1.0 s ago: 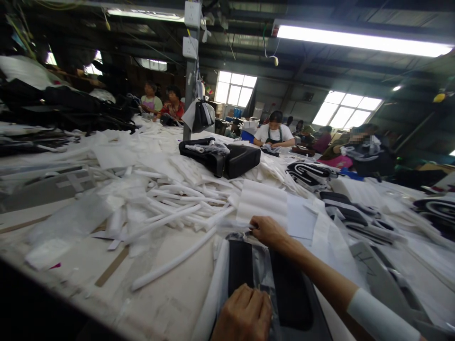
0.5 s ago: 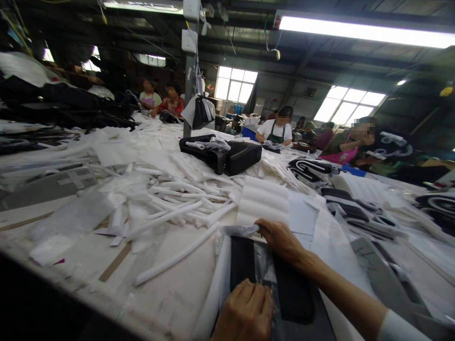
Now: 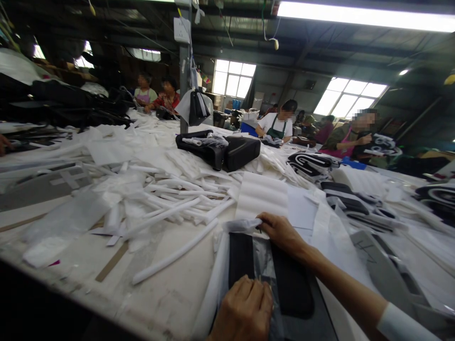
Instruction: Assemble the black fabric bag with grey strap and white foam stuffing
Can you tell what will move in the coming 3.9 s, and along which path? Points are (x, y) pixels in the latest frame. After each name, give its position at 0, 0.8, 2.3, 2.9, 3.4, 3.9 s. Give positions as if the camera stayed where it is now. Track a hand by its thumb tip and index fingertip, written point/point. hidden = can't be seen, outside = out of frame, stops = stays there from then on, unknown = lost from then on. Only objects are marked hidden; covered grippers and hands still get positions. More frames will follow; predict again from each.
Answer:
black bag with plastic-wrapped grey strap: (274, 284) (273, 286) (274, 289) (281, 335) outside (273, 333)
left hand: (263, 296)/(271, 287) (264, 296)/(271, 287) (264, 299)/(272, 287) (262, 297)/(268, 303) (266, 311)/(272, 282) (265, 273)/(259, 274)
right hand: (259, 223)/(256, 226) (263, 224)/(255, 225) (267, 216)/(266, 219) (274, 286)/(257, 275) (285, 337)/(269, 293) (326, 306)/(313, 288)

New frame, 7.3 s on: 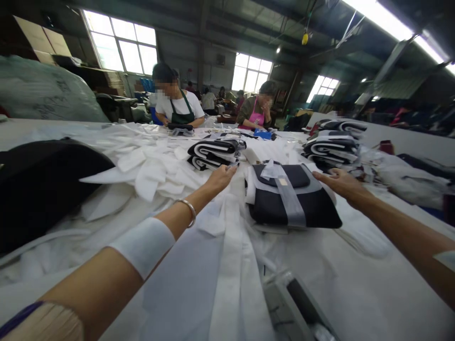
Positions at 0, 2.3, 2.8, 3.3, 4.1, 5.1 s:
black bag with plastic-wrapped grey strap: (290, 196) (296, 206) stops

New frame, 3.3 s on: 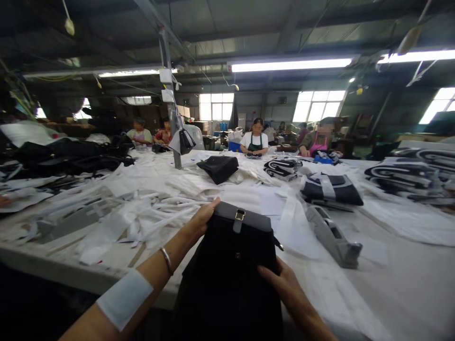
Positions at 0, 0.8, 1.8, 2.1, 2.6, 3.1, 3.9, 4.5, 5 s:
black bag with buckle flap and coiled straps: (231, 275) (234, 259) (230, 234) (236, 199) (231, 267) (229, 264) (227, 258) (227, 260) (230, 267)
brown cardboard strip: (249, 230) (249, 230) (249, 230) (252, 230) (255, 230) (258, 230) (232, 215) (210, 202) (210, 202)
left hand: (224, 197)/(228, 208) (211, 240)/(207, 229) (209, 241)/(206, 230) (231, 187)/(229, 173) (248, 318)/(252, 309) (231, 280)/(237, 276) (230, 288)/(228, 263) (221, 252)/(221, 256) (224, 247)/(226, 238)
right hand: (260, 265)/(256, 255) (266, 253)/(262, 257) (259, 271)/(259, 261) (236, 265)/(233, 257) (294, 262)/(280, 266) (266, 250)/(259, 241) (294, 198)/(286, 197) (250, 233)/(248, 232) (252, 292)/(244, 279)

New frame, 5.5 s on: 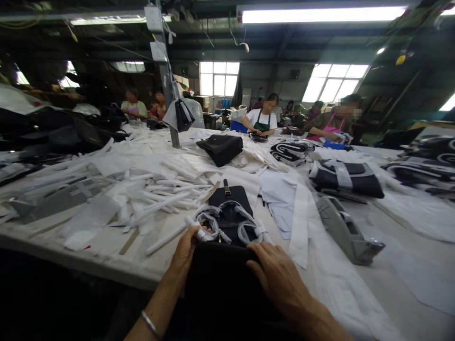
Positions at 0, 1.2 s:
right hand: (252, 262)/(246, 252) (241, 254)/(243, 256)

